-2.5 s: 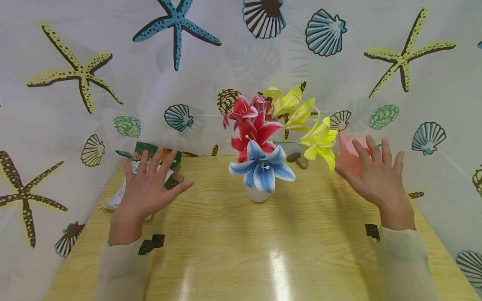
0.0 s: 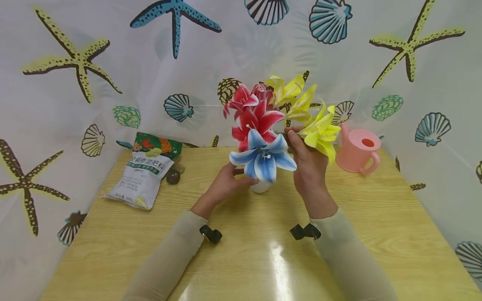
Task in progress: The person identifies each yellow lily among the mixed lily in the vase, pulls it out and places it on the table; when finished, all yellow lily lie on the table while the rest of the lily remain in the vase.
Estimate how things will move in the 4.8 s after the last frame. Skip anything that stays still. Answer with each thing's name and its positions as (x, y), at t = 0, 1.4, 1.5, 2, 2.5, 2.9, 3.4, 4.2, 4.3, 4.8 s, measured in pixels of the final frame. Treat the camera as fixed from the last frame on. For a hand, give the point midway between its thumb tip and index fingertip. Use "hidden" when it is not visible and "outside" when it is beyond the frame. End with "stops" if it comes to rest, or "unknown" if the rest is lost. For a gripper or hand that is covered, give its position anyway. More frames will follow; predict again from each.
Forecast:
yellow lily: (319, 134) (335, 129) (338, 127) (360, 121) (365, 120) (360, 128) (355, 137) (335, 155) (332, 158) (322, 172)
right hand: (285, 130) (301, 127) (302, 127) (317, 130) (328, 133) (330, 143) (327, 154) (319, 170) (318, 172) (311, 183)

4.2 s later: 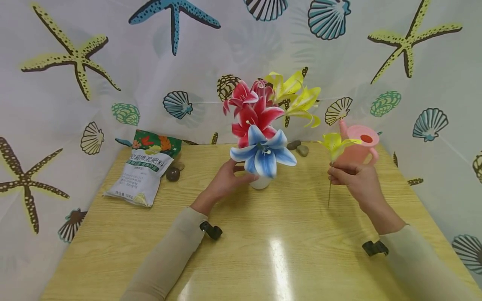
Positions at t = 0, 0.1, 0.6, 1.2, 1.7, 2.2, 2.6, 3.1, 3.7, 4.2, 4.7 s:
yellow lily: (334, 150) (332, 152) (321, 167) (314, 173) stops
right hand: (318, 166) (317, 168) (310, 179) (305, 186) (305, 186) (307, 184) (309, 174) (297, 162) (282, 135) (275, 122) (272, 118)

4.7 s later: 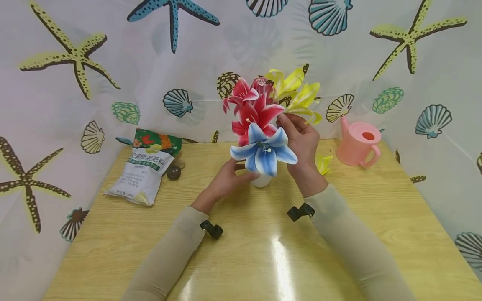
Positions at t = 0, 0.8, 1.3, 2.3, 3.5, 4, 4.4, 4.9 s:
yellow lily: (303, 101) (300, 98) (302, 97) (319, 89) (362, 117) (361, 137) (357, 150) (353, 164)
right hand: (273, 116) (273, 114) (275, 111) (290, 103) (332, 130) (337, 151) (339, 163) (338, 177)

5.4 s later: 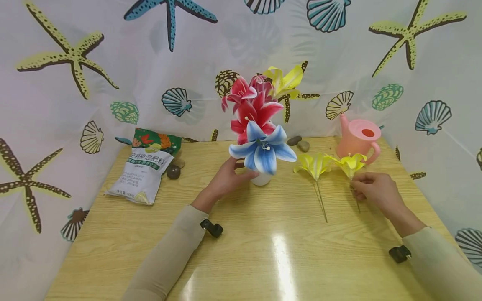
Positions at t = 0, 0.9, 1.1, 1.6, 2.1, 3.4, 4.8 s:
right hand: (337, 180) (335, 181) (336, 181) (345, 166) (331, 151) (278, 117) (271, 103)

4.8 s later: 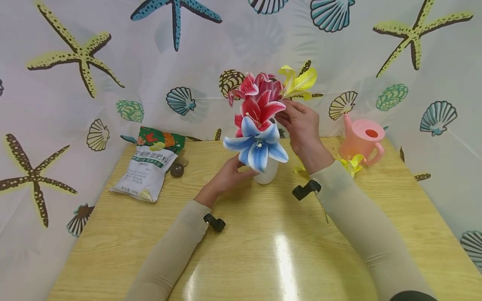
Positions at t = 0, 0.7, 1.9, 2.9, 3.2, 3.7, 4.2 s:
yellow lily: (297, 84) (298, 80) (314, 61) (372, 99) (386, 125) (386, 160) (385, 170)
right hand: (274, 102) (274, 97) (289, 87) (342, 122) (362, 146) (372, 176) (375, 184)

